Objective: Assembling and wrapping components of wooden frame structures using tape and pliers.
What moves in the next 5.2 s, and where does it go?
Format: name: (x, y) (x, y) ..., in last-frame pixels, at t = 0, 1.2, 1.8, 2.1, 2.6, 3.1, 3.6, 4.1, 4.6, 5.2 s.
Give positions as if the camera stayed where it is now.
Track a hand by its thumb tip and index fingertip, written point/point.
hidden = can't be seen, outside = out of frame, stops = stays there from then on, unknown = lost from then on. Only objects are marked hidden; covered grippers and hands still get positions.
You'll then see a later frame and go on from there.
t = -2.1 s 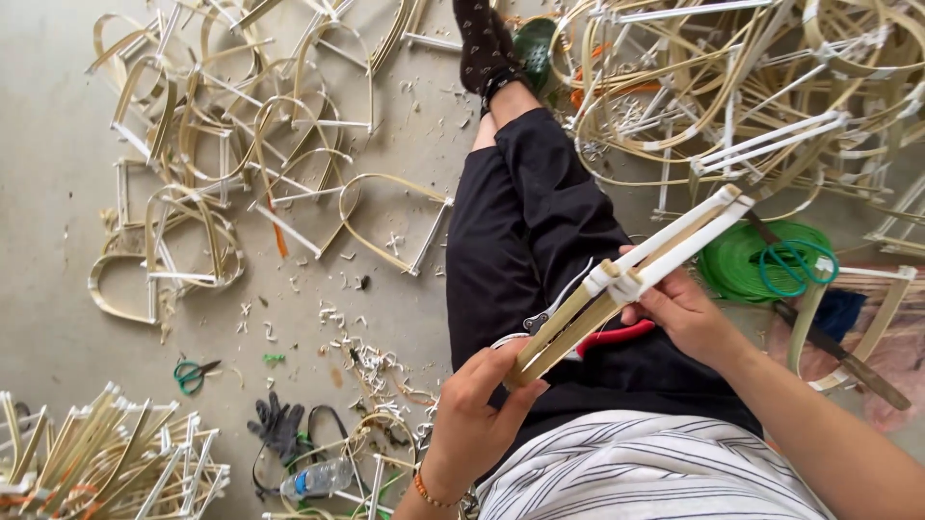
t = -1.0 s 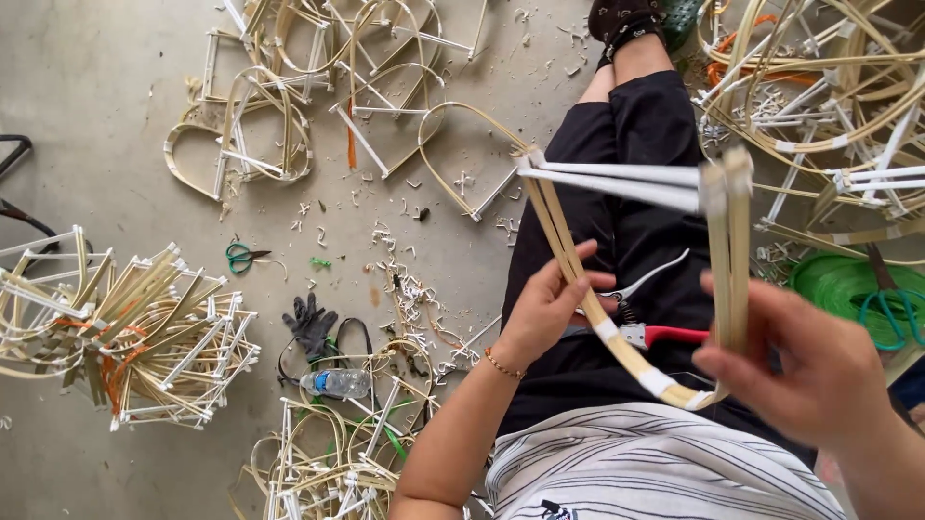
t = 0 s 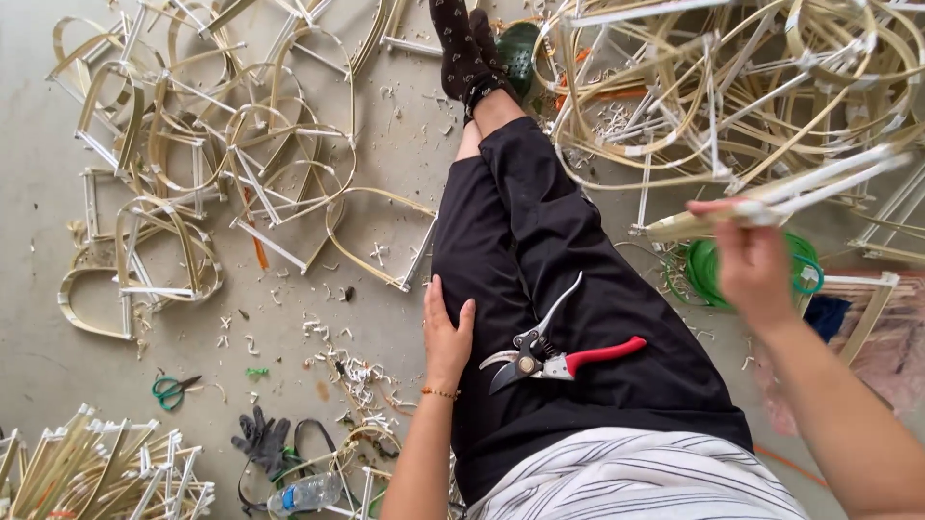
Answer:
U-shaped bamboo frame with white crossbars: (773, 199) (568, 311) (494, 242) (471, 241) (577, 260) (623, 283) (587, 264) (569, 264) (618, 319) (538, 272)
dark blue cloth: (825, 316) (825, 316) (822, 310) (822, 308) (832, 294) (565, 322) (585, 211) (569, 227) (568, 261) (553, 295)
left hand: (469, 302)/(434, 276) (523, 286)/(522, 267) (509, 319)/(516, 295) (521, 335)/(534, 313) (566, 340)/(577, 312) (546, 356)/(548, 308) (545, 363)/(558, 324) (549, 354)/(560, 322) (544, 347)/(552, 315) (556, 338)/(564, 323)
right hand: (715, 216)/(699, 211) (633, 427)/(619, 408) (837, 266)/(824, 262) (794, 324)/(802, 315) (854, 289)/(844, 281) (546, 298)/(568, 255) (560, 188)/(594, 159) (557, 230)/(585, 218) (561, 259)/(566, 245) (538, 302)/(539, 271)

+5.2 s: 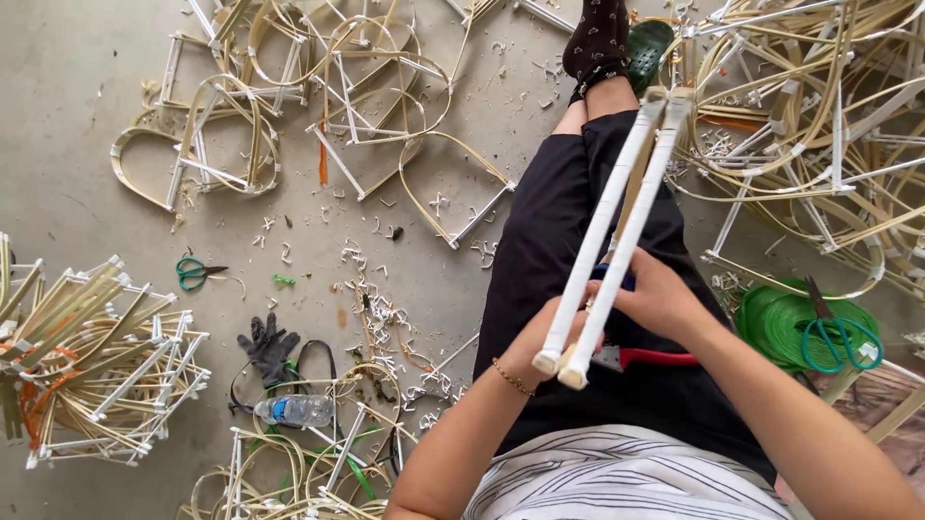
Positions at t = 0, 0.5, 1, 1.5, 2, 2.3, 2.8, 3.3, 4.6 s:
U-shaped bamboo frame with white crossbars: (614, 246) (652, 214) (669, 243) (703, 255) (708, 238) (687, 270) (645, 263) (597, 273) (632, 311)
dark blue cloth: (614, 274) (622, 280) (693, 267) (615, 269) (637, 266) (663, 252) (664, 191) (833, 297) (844, 396)
left hand: (601, 318)/(610, 308) (579, 270)/(564, 249) (589, 314)/(614, 293) (592, 329)/(612, 296) (597, 324)/(605, 307) (592, 336)/(610, 308) (593, 341)/(615, 317) (563, 322)/(581, 307) (552, 239)/(548, 206)
right hand: (597, 277)/(606, 250) (601, 327)/(611, 275) (672, 262)/(675, 240) (608, 266)/(627, 239) (630, 261)/(631, 254) (679, 198)/(682, 185) (669, 207)/(677, 183) (838, 286)/(829, 282) (699, 328)/(685, 305)

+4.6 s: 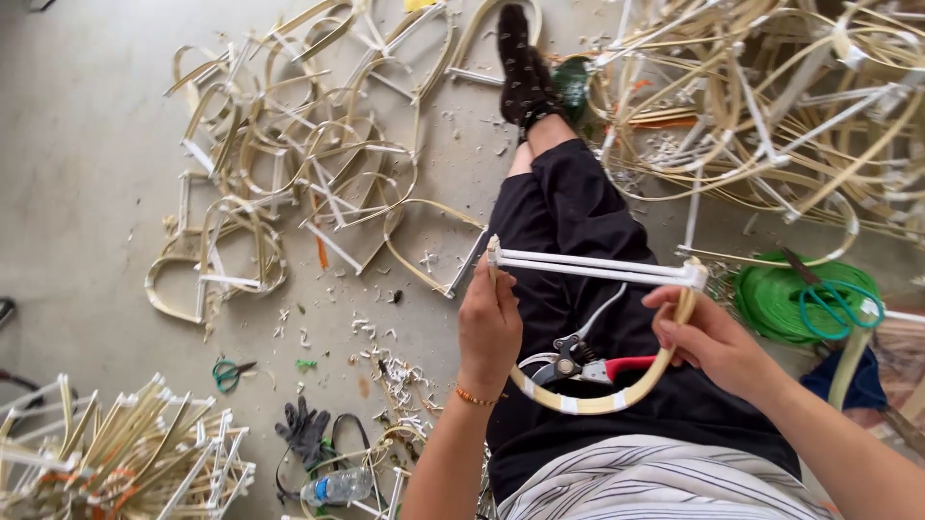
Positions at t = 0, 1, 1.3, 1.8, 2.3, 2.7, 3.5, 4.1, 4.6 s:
U-shaped bamboo frame with white crossbars: (596, 325) (468, 375) (462, 425) (527, 459) (551, 460) (545, 443) (556, 436) (541, 268) (560, 313)
red-handled pruning shears: (590, 364) (590, 364) (590, 353) (646, 366) (645, 363) (632, 348) (649, 355) (601, 360) (601, 360)
left hand: (504, 275)/(494, 246) (447, 271)/(467, 259) (486, 309)/(508, 314) (546, 343)/(558, 371) (570, 343)/(578, 371) (565, 328)/(570, 356) (583, 331)/(586, 358) (444, 256)/(445, 244) (451, 274)/(473, 276)
right hand: (666, 328)/(649, 308) (606, 368)/(571, 290) (640, 366)/(602, 315) (688, 426)/(641, 348) (662, 416)/(629, 337) (650, 383)/(627, 337) (664, 391)/(652, 357) (635, 322)/(608, 292) (624, 304)/(607, 317)

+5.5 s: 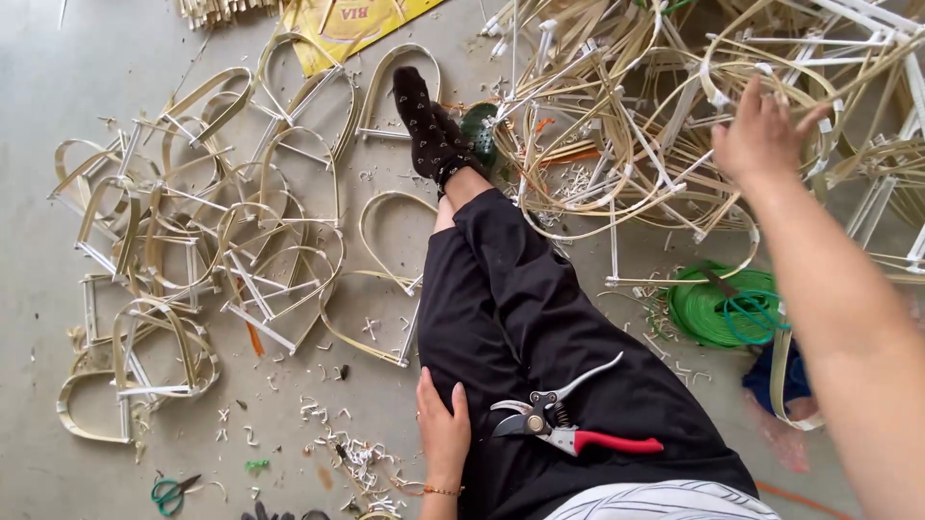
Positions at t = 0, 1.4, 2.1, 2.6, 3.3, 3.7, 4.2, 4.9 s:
U-shaped bamboo frame with white crossbars: hidden (565, 336) (633, 392) (590, 399) (554, 437) (555, 402) (578, 444) (500, 490)
left hand: (457, 386)/(422, 368) (455, 399)/(443, 364) (536, 509)/(504, 469) (509, 475)/(473, 433) (434, 390)/(430, 371) (427, 408)/(404, 375) (542, 357)/(545, 346) (550, 484)/(553, 479)
right hand: (716, 123)/(757, 75) (625, 398)/(620, 367) (667, 344)/(648, 321) (657, 359)/(639, 341) (632, 483)/(625, 437) (613, 373)/(612, 351) (544, 388)/(536, 374) (597, 465)/(622, 490)

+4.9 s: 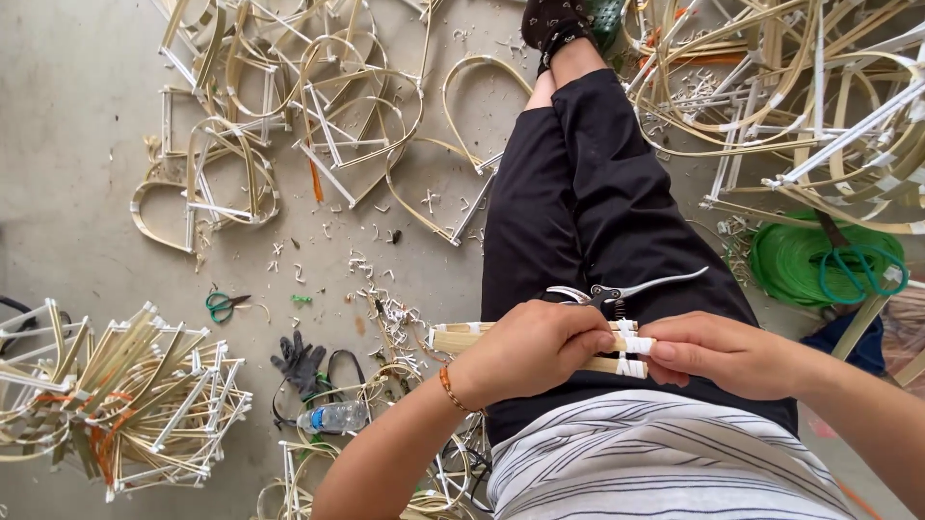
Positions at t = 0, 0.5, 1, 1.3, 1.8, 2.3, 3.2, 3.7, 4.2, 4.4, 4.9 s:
U-shaped bamboo frame with white crossbars: (546, 347) (533, 356) (514, 269) (438, 373) (502, 378) (513, 389) (566, 415) (475, 200) (423, 77) stops
U-shaped bamboo frame with white crossbars: hidden hidden hidden hidden hidden hidden hidden hidden outside (878, 198) (695, 222)
red-handled pruning shears: (610, 306) (610, 306) (610, 306) (648, 298) (635, 291) (726, 284) (663, 319) (603, 313) stops
left hand: (607, 344)/(606, 345) (617, 370)/(608, 357) (471, 235)/(457, 196) (471, 262)/(477, 223) (539, 266)/(557, 261) (540, 264)/(556, 248) (593, 290)/(604, 289) (396, 209)/(408, 211) (528, 270)/(489, 236) (529, 269)/(493, 234) (594, 221)/(590, 192)
right hand: (653, 346)/(668, 378) (635, 359)/(647, 387) (638, 348)/(643, 261) (685, 319)/(678, 279) (669, 329)/(652, 244) (729, 332)/(712, 308) (670, 364)/(656, 316) (655, 335)/(647, 266) outside (919, 184)/(924, 177) (856, 242)/(796, 260)

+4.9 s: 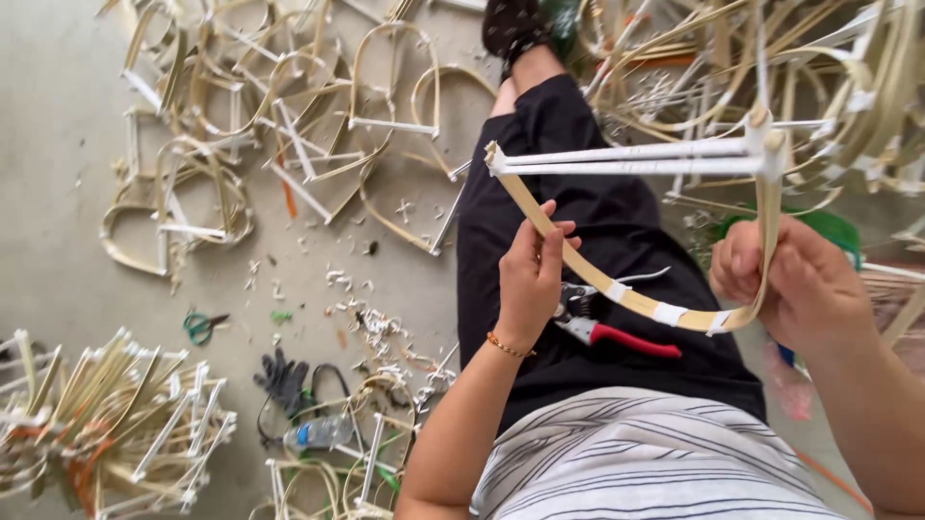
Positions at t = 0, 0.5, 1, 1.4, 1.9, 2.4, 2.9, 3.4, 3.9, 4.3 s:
U-shaped bamboo frame with white crossbars: (653, 231) (633, 232) (592, 281) (574, 301) (483, 358) (496, 385) (497, 370) (469, 366) (496, 422) (550, 427)
red-handled pruning shears: (585, 318) (585, 318) (585, 318) (585, 318) (585, 318) (585, 318) (585, 318) (606, 311) (655, 330) (659, 334)
left hand: (560, 233)/(555, 204) (499, 248)/(511, 225) (499, 263)/(500, 243) (465, 248)/(464, 226) (533, 328)/(538, 321) (564, 379)/(557, 371) (557, 360)/(545, 350) (415, 252)/(418, 218) (533, 296)/(553, 286) (562, 302)/(574, 294)
right hand: (801, 245)/(749, 264) (769, 259)/(730, 263) (675, 259)/(658, 221) (646, 302)/(632, 248) (650, 285)/(637, 264) (585, 363)/(574, 377) (582, 350)/(564, 363) (640, 336)/(624, 273) (681, 393)/(640, 339) (677, 399)/(636, 311)

